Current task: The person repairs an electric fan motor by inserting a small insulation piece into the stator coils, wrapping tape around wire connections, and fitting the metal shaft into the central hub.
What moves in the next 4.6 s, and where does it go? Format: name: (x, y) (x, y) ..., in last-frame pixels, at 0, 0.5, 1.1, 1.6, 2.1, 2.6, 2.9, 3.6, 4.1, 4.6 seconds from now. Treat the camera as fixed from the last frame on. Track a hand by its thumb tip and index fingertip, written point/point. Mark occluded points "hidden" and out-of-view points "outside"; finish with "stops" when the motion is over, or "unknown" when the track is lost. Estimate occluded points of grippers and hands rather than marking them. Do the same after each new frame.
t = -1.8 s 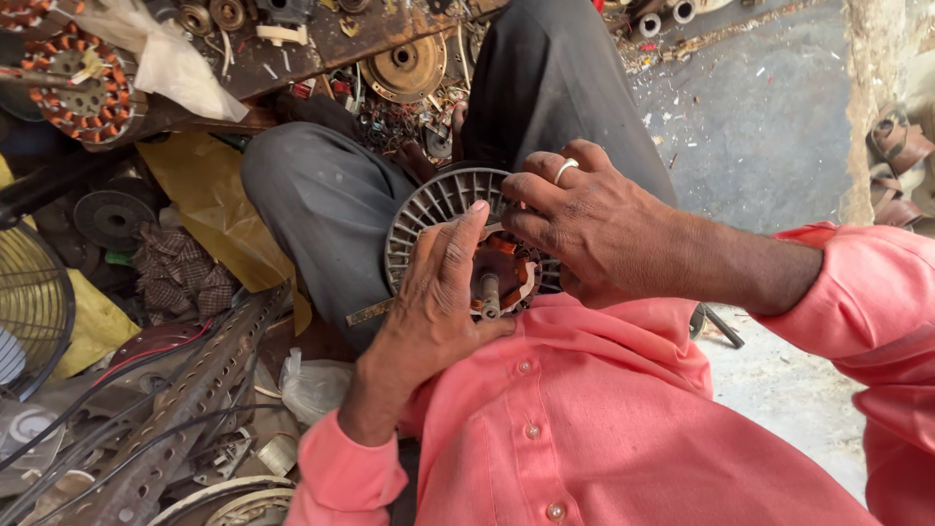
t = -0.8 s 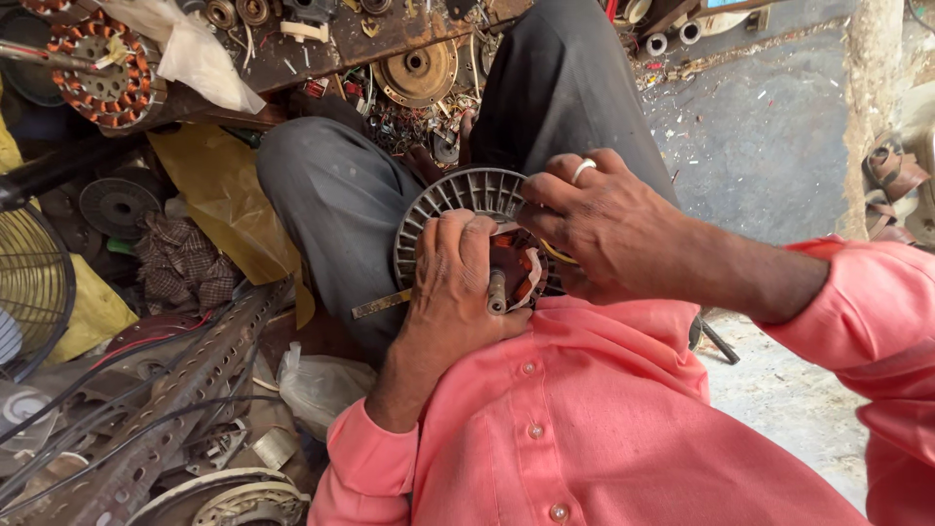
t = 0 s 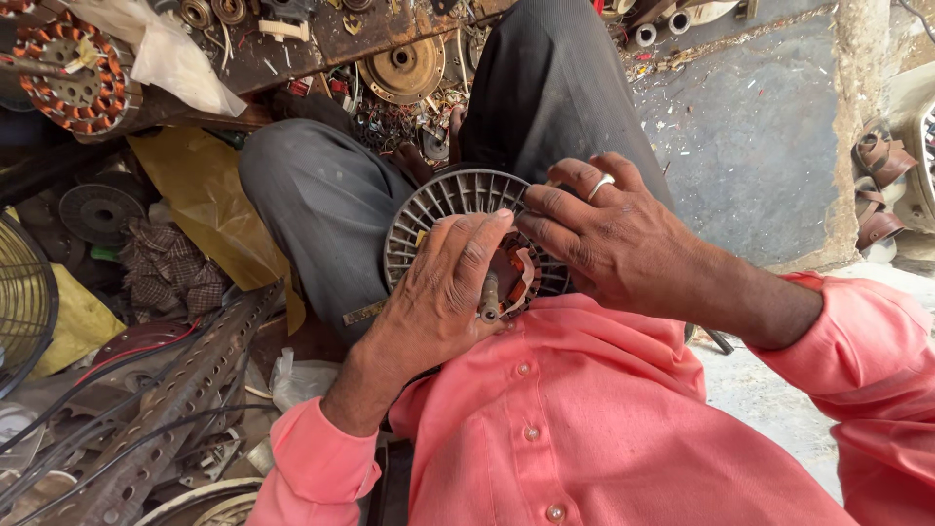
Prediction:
roll of tape: (564, 234) (566, 231) (573, 210) (572, 228) (568, 247) (567, 242) (568, 241) (563, 244) (575, 226) (589, 216)
left hand: (518, 318)/(506, 211) (512, 318)/(504, 211) (511, 307)/(506, 210) (510, 315)/(502, 211) (524, 303)/(492, 220) (475, 319)/(482, 223) (522, 242)/(522, 234) (519, 250)/(498, 255) (520, 260)/(521, 257) (472, 340)/(427, 236)
right hand: (556, 262)/(517, 218) (553, 278)/(534, 221) (541, 292)/(524, 247) (568, 270)/(523, 224) (571, 297)/(522, 226) (530, 262)/(527, 239) (533, 256)/(533, 236) (540, 244)/(544, 235) (566, 177)/(578, 176) (528, 304)/(501, 228)

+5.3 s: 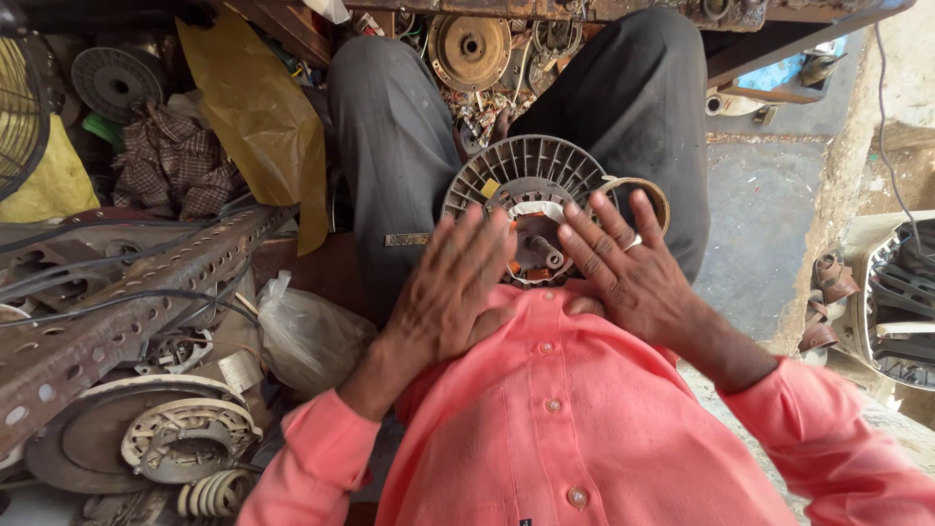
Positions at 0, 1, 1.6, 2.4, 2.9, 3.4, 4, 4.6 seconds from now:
copper-wound fan stator with shaft: (535, 244) (536, 245) (541, 242) (541, 240) (548, 238) (526, 221) (552, 226) (540, 232)
left hand: (517, 307)/(509, 234) (520, 292)/(533, 270) (538, 257)/(525, 250) (572, 297)/(538, 193) (504, 302)/(448, 180) (527, 280)/(512, 144) (583, 293)/(534, 161) (551, 283)/(584, 173)
right hand: (565, 308)/(563, 226) (564, 299)/(564, 264) (569, 269)/(584, 244) (571, 253)/(577, 220) (562, 278)/(578, 214) (619, 210)/(605, 184) (575, 288)/(568, 176) (586, 266)/(652, 172)

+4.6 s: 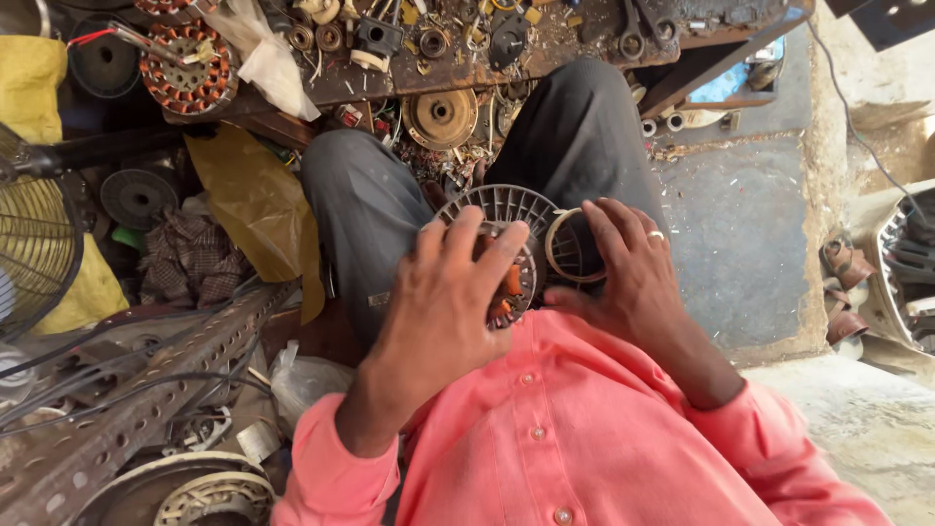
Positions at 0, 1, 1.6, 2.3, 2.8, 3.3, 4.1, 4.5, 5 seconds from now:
copper-wound fan stator with shaft: (491, 279) (505, 266) (505, 266) (506, 267) (509, 262) stops
roll of tape: (580, 245) (580, 241) (555, 223) (556, 224) (557, 230) (561, 231) (563, 226) (572, 232) (573, 236)
left hand: (510, 324)/(515, 223) (545, 221)/(542, 207) (497, 207)/(488, 207) (499, 226)/(492, 224) (535, 303)/(513, 206) (539, 300)/(514, 200) (543, 297)/(506, 220) (536, 312)/(529, 202) (523, 323)/(541, 209)
right hand: (552, 298)/(591, 206) (580, 286)/(575, 192) (564, 262)/(511, 201) (579, 261)/(510, 229) (555, 268)/(526, 234) (573, 279)/(524, 233) (572, 269)/(527, 225) (582, 290)/(526, 229) (578, 293)/(531, 232)

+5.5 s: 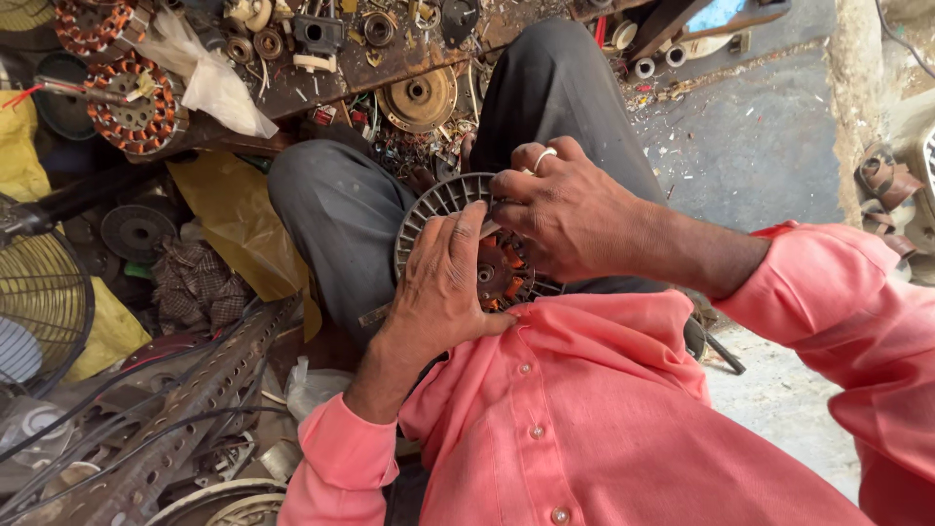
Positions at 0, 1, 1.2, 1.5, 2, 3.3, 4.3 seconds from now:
roll of tape: (535, 216) (564, 240) (568, 240) (556, 222) (517, 195) (550, 208) (555, 227)
left hand: (514, 321)/(479, 200) (513, 327)/(499, 230) (485, 307)/(491, 211) (505, 317)/(501, 202) (521, 303)/(453, 214) (510, 315)/(485, 195) (532, 303)/(490, 224)
right hand: (534, 259)/(499, 220) (580, 287)/(518, 239) (577, 287)/(519, 239) (562, 269)/(511, 228) (529, 244)/(475, 214) (536, 259)/(502, 221) (564, 285)/(511, 218)

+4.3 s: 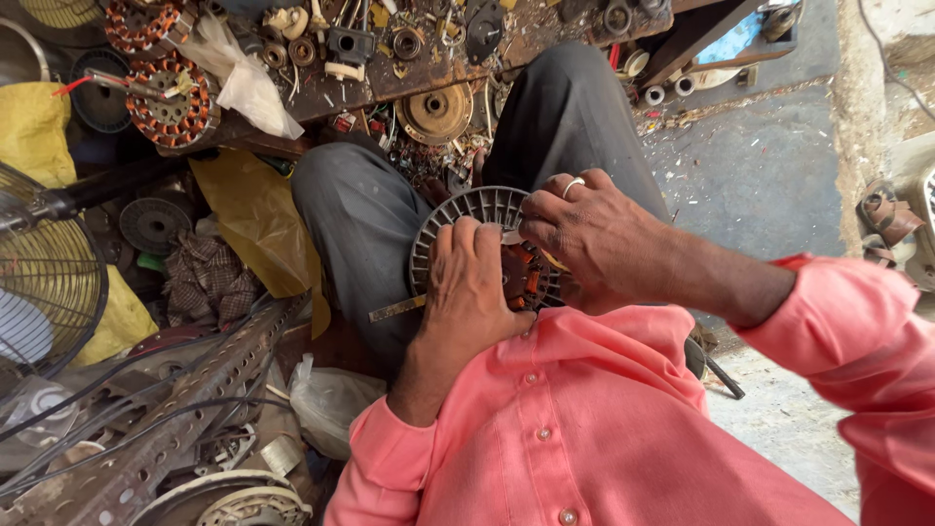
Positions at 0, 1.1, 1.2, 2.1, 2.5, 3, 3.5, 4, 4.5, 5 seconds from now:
left hand: (538, 312)/(502, 233) (566, 313)/(521, 220) (549, 320)/(528, 218) (546, 311)/(513, 224) (555, 316)/(506, 228) (528, 321)/(524, 210) (541, 309)/(508, 229) (526, 315)/(525, 215) (526, 317)/(519, 201) (541, 308)/(503, 231)
right hand: (570, 296)/(523, 229) (563, 284)/(526, 238) (567, 286)/(525, 238) (551, 278)/(527, 239) (558, 286)/(521, 244) (573, 290)/(523, 246) (550, 275)/(518, 239) (565, 282)/(525, 241) (564, 285)/(526, 238) (540, 276)/(518, 238)

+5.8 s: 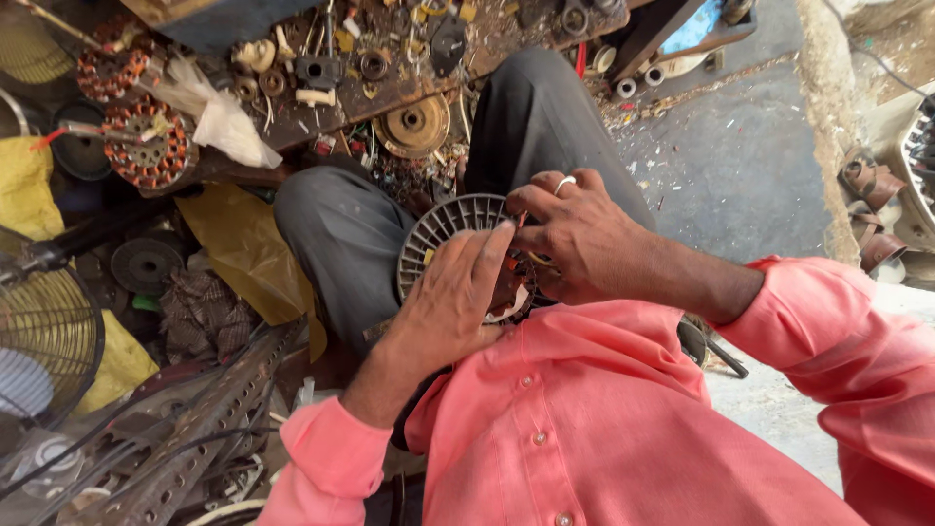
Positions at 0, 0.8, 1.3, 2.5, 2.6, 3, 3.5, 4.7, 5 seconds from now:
roll of tape: (548, 237) (544, 229) (547, 229) (553, 250) (554, 249) (558, 252) (557, 263) (542, 234) (543, 224)
left hand: (507, 326)/(507, 222) (524, 322)/(473, 213) (519, 331)/(495, 223) (516, 289)/(494, 268) (505, 272)/(492, 264) (490, 261)/(482, 263) (490, 266)/(484, 269) (503, 295)/(525, 272) (416, 287)/(399, 247)
right hand: (538, 279)/(508, 238) (530, 280)/(501, 243) (523, 268)/(506, 236) (552, 301)/(505, 249) (540, 291)/(506, 251) (539, 282)/(516, 251) (529, 286)/(518, 262) (498, 209)/(516, 198) (511, 253)/(496, 208)

